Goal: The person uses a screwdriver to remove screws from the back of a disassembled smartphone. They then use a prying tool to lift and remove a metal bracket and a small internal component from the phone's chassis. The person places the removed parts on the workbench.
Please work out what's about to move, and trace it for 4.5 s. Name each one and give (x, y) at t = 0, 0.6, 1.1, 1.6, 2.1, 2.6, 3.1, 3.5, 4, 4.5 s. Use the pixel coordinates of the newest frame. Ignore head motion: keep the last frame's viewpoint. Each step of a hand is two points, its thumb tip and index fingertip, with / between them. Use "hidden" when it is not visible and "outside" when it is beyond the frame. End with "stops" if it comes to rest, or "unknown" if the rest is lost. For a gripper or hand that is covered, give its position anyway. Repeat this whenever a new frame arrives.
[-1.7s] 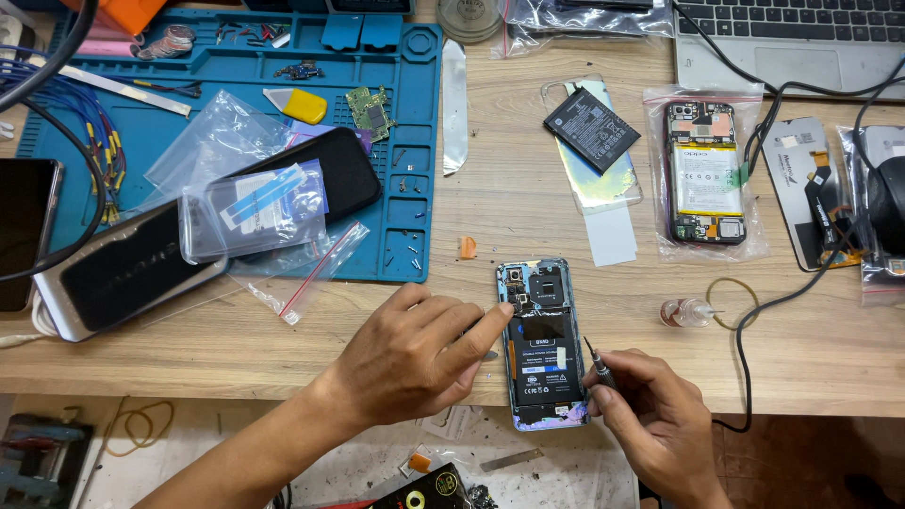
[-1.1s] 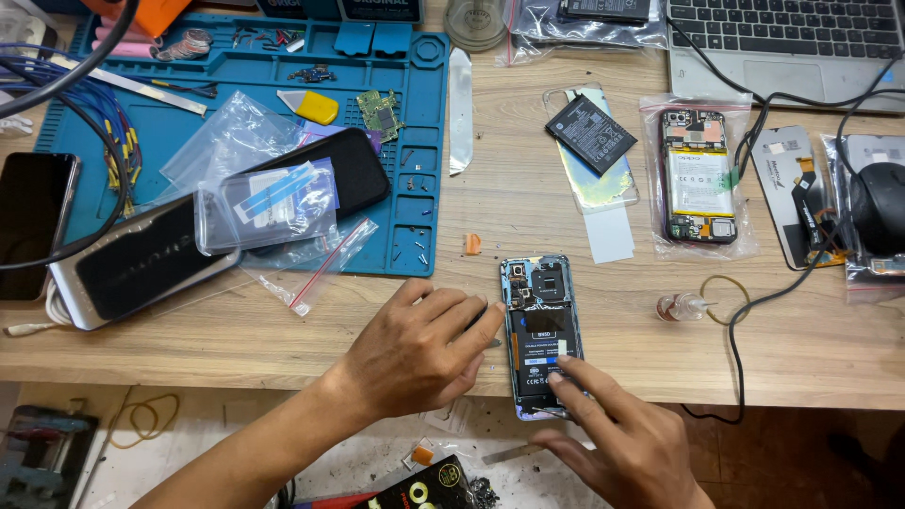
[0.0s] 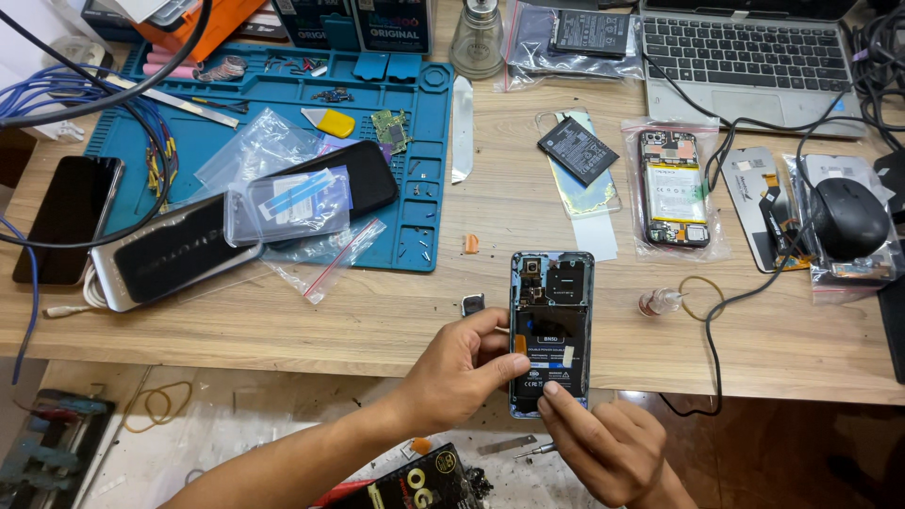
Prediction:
opened blue smartphone with black battery: (550, 334) (560, 350) (539, 335) stops
precision screwdriver with red cap: (549, 448) (566, 462) (545, 441) (543, 438) (546, 435) (548, 431) (599, 434) (606, 435) (598, 381) (580, 350)
small black camera cover bracket: (472, 304) (472, 304) (475, 316) (483, 302) (514, 291) (487, 308) (475, 326) stops
left hand: (528, 361)/(542, 334) (441, 325)/(443, 305) (478, 344)/(474, 299) (487, 325)/(484, 289) (520, 305)/(523, 282) (493, 324)/(492, 298) (422, 295)/(422, 286) (433, 309)/(422, 318) (476, 309)/(465, 312) (515, 298)/(511, 242)
right hand: (552, 413)/(547, 402) (571, 425)/(566, 415) (553, 418)/(542, 398) (551, 410)/(538, 397) (554, 410)/(539, 394) (556, 409)/(543, 393) (564, 419)/(584, 394) (574, 418)/(588, 396) (583, 395)/(597, 356) (573, 357)/(578, 335)

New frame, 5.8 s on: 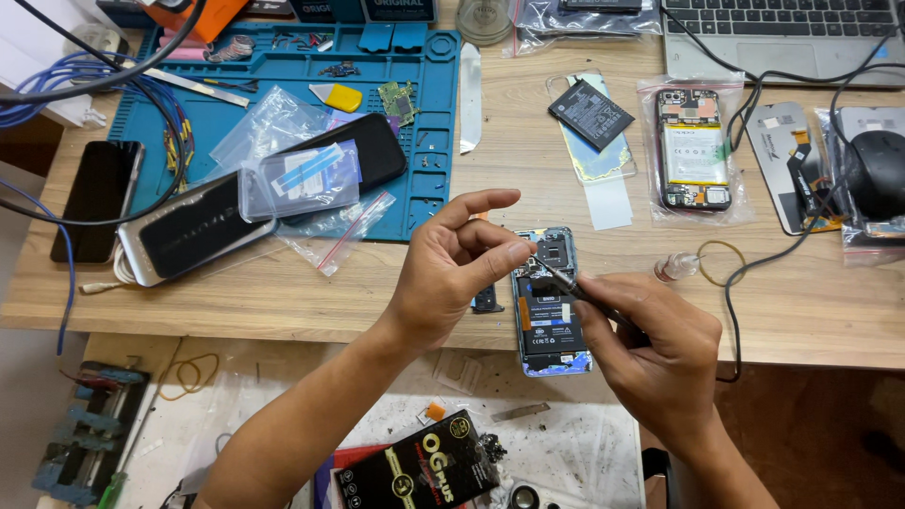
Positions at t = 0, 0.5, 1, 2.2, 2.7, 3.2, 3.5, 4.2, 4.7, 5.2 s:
precision screwdriver with red cap: (588, 296) (596, 289) (624, 262) (623, 246) (587, 233) (586, 225) (581, 226) (544, 230) (549, 225) hidden
left hand: (526, 250)/(516, 200) (523, 239)/(511, 186) (527, 236)/(514, 184) (536, 300)/(522, 239) (538, 330)/(517, 248) stops
right hand: (583, 299)/(584, 280) (591, 298)/(613, 258) (620, 261)/(651, 249) (608, 251)/(632, 227) (569, 243)/(577, 227) (559, 240)/(571, 222) (563, 235)/(564, 219) (540, 233)/(559, 218) (548, 227)/(565, 225) (553, 222)/(582, 222)

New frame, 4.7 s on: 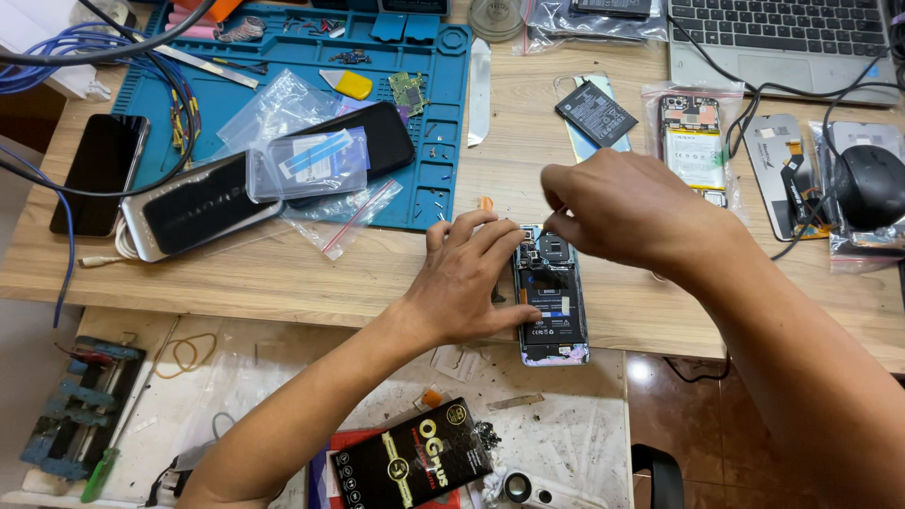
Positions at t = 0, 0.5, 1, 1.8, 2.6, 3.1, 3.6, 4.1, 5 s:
precision screwdriver with red cap: (557, 213) hidden hidden (644, 310) (630, 327) (620, 326) (625, 322) (613, 294) (620, 300)
small black camera cover bracket: (493, 279) (493, 279) (493, 279) (511, 262) (533, 247) (533, 244) (530, 244) stops
left hand: (540, 315)/(522, 234) (541, 315)/(522, 236) (540, 317)/(519, 215) (518, 277)/(513, 251) (535, 260)/(529, 235) (542, 269)/(554, 202) (535, 269)/(544, 194) (530, 269)/(531, 191) (532, 262)/(528, 237)
right hand: (556, 215)/(572, 214) (561, 211)/(589, 212) (567, 215)/(579, 217) (642, 318)/(661, 307) (622, 332)/(635, 322) (612, 333)/(624, 321) (613, 326)/(626, 314) (609, 301)/(624, 290) (615, 307)/(631, 295)

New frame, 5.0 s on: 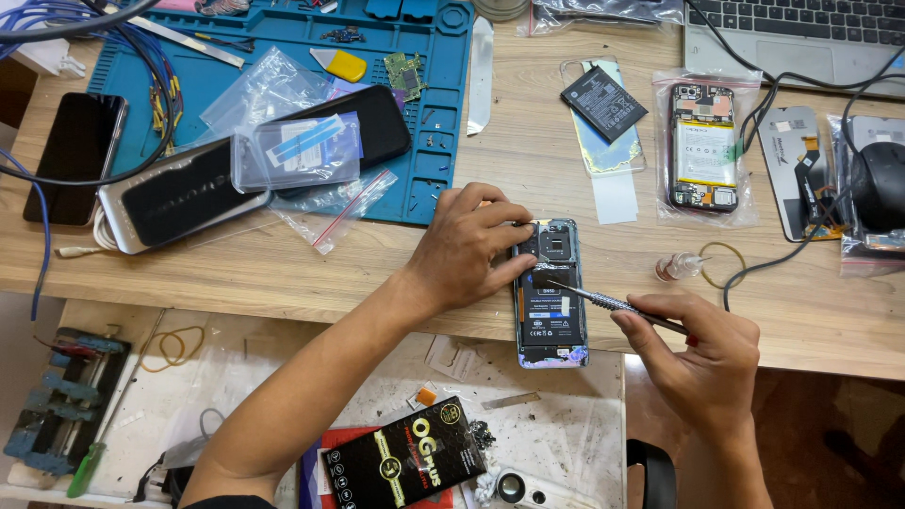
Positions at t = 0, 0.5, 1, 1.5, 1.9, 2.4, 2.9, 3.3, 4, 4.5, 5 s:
precision screwdriver with red cap: (625, 307) (627, 296) (626, 299) (644, 290) (610, 242) (591, 236) (565, 223) hidden hidden hidden (586, 193)
left hand: (533, 262)/(530, 236) (532, 251)/(527, 237) (531, 246)/(523, 250) (561, 305)/(529, 264) (567, 302)/(540, 267) (583, 329)/(533, 247) (589, 330)/(533, 241) (587, 330)/(530, 242) (585, 323)/(529, 247) (584, 326)/(535, 252) (531, 289)/(534, 255)
right hand: (619, 314)/(636, 302) (629, 303)/(648, 292) (627, 306)/(644, 296) (636, 289)/(654, 283) (591, 243)/(605, 239) (577, 240)/(590, 239) (549, 228)/(560, 225) (531, 212)/(547, 208) (514, 209)/(561, 200) (532, 203)/(552, 199) (572, 201)/(587, 196)

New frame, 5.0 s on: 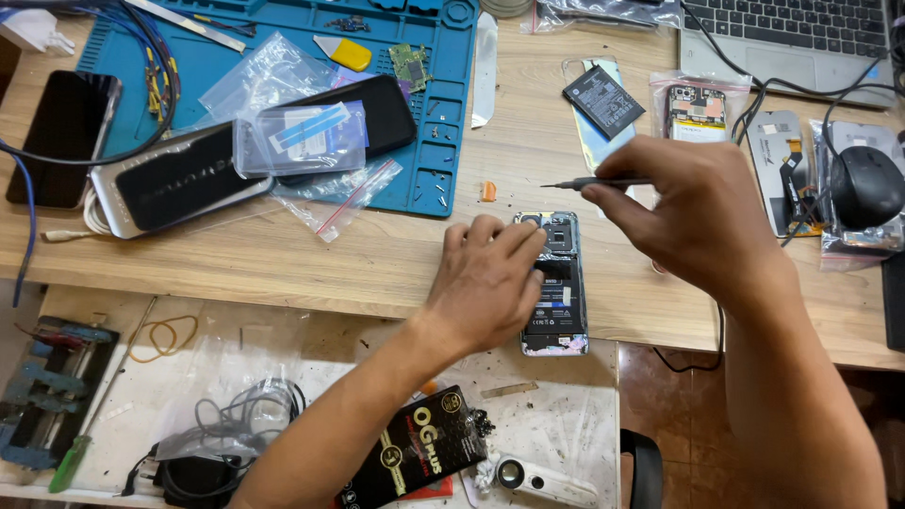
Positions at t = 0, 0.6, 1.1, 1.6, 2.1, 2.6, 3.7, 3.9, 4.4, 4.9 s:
precision screwdriver with red cap: (601, 182) (604, 248) (579, 254) (578, 243) (577, 233) hidden (622, 292) (632, 304) (642, 307) (621, 306)
left hand: (540, 277)/(542, 245) (521, 284)/(537, 262) (528, 275)/(537, 263) (528, 279)/(540, 261) (527, 277)/(540, 261) (530, 283)/(544, 257) (462, 263)/(461, 254) (473, 257)/(469, 252) (493, 253)/(488, 260) (537, 289)/(513, 264)
right hand: (587, 190)/(602, 184) (592, 255)/(599, 248) (585, 259)/(584, 253) (554, 240)/(605, 226) (579, 244)/(588, 226) (570, 244)/(591, 227) (617, 303)/(636, 293) (622, 317)/(640, 306) (623, 313)/(642, 303) (606, 314)/(628, 301)

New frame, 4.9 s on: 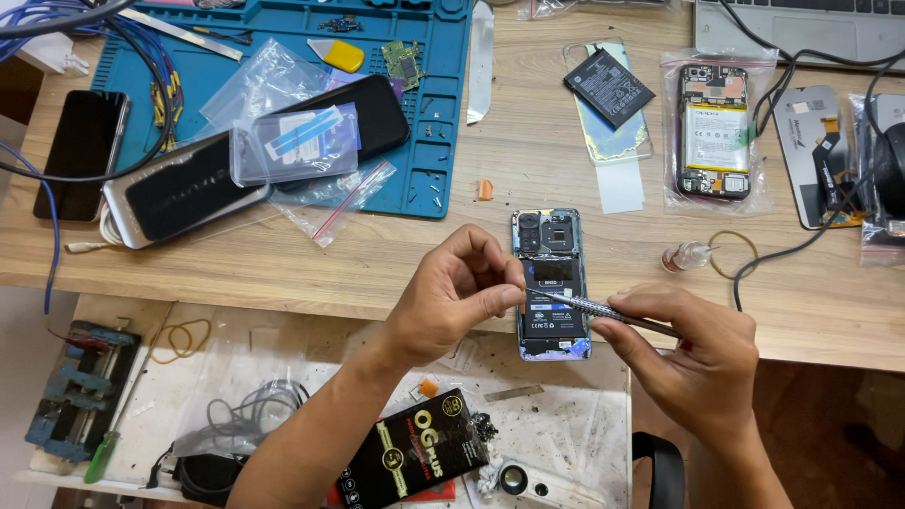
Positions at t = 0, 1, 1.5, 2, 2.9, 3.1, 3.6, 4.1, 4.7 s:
precision screwdriver with red cap: (611, 312) (607, 327) (629, 305) (643, 251) (642, 282) (623, 308) (619, 257) (619, 268) (619, 268)
left hand: (520, 296)/(495, 270) (520, 304)/(492, 271) (503, 262)/(510, 251) (537, 247)/(539, 213) (525, 228)/(541, 203) (544, 294)/(532, 213) (549, 302)/(520, 220) (553, 297)/(518, 222) (522, 228)/(535, 233)
right hand: (595, 322)/(618, 308) (594, 338)/(614, 323) (617, 316)/(642, 296) (628, 262)/(657, 247) (622, 289)/(647, 274) (621, 315)/(631, 305) (619, 270)/(620, 270) (525, 356)/(577, 296) (543, 338)/(580, 303)

